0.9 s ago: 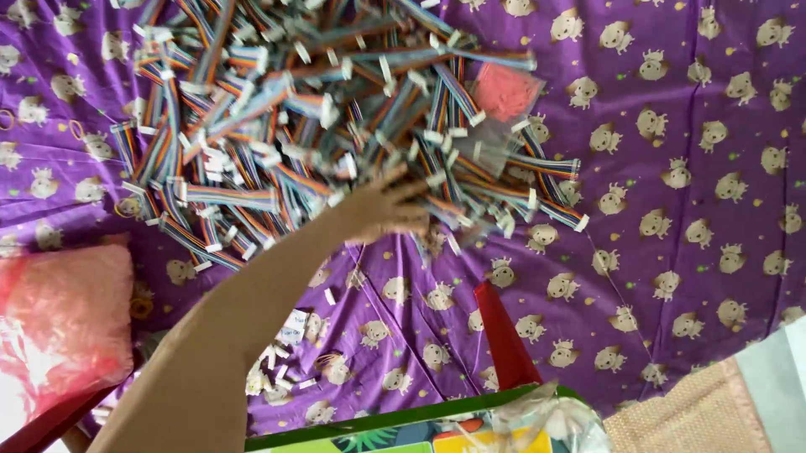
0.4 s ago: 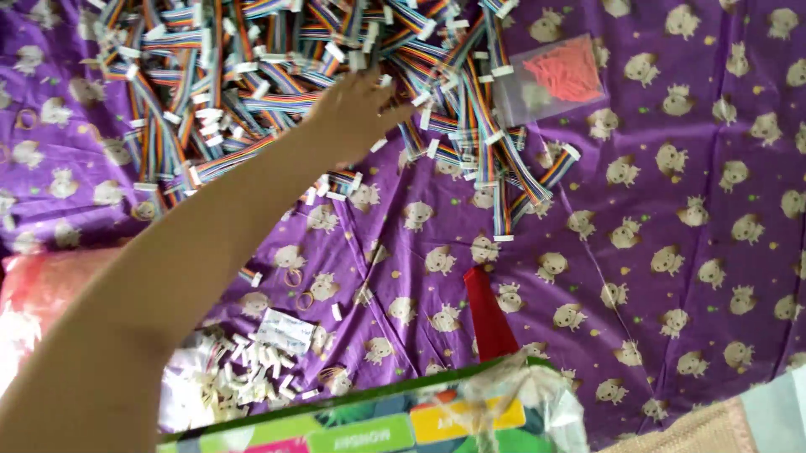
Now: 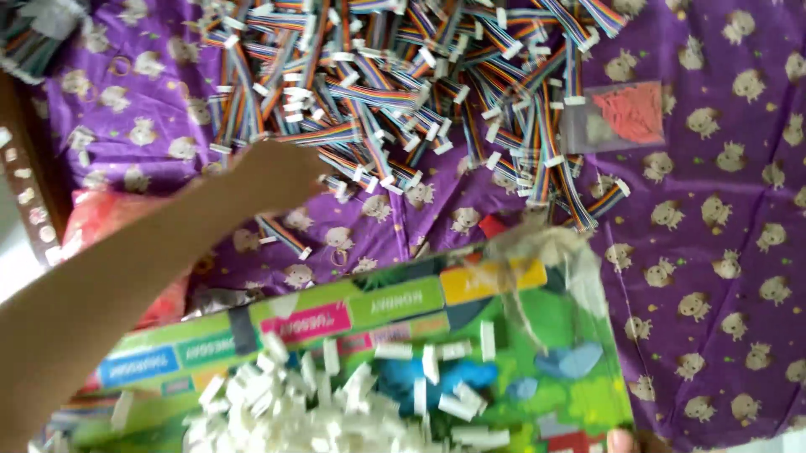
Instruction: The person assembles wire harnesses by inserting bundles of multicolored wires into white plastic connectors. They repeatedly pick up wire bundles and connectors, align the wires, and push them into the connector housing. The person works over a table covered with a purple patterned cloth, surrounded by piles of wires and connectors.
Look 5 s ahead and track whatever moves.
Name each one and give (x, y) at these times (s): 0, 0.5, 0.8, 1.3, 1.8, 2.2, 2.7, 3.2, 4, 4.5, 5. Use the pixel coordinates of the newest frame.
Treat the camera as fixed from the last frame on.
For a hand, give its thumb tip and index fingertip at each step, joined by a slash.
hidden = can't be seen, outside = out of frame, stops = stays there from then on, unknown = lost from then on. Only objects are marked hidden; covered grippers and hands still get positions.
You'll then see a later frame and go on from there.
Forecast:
colorful cartoon lap table: hidden (336, 444) outside outside outside outside stops
small bunch of finished wire harnesses: (78, 422) (78, 422) (145, 418) (191, 360) (287, 113) hidden hidden hidden hidden hidden hidden
left hand: (328, 188)/(320, 177) outside outside outside/(20, 401) (271, 210)/(199, 17) outside outside outside outside outside outside

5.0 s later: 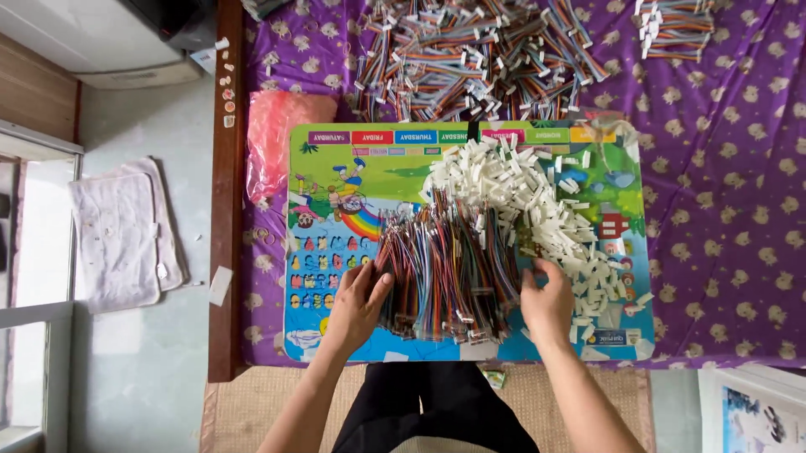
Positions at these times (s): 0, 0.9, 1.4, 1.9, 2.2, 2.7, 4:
pile of white plastic connectors: (523, 201) (523, 201) (539, 211) (534, 204) (521, 199) (506, 189) (509, 223)
left hand: (395, 274)/(376, 262) (381, 272)/(373, 258) (388, 284)/(378, 264) (387, 282)/(377, 264) (384, 277)/(374, 262) (351, 267)/(351, 263) (412, 321)/(413, 300)
right hand: (527, 269)/(533, 264) (521, 299)/(517, 300) (542, 332)/(628, 300) (623, 236)/(688, 221) (567, 199)/(581, 177) (536, 224)/(554, 214) (440, 326)/(448, 340)

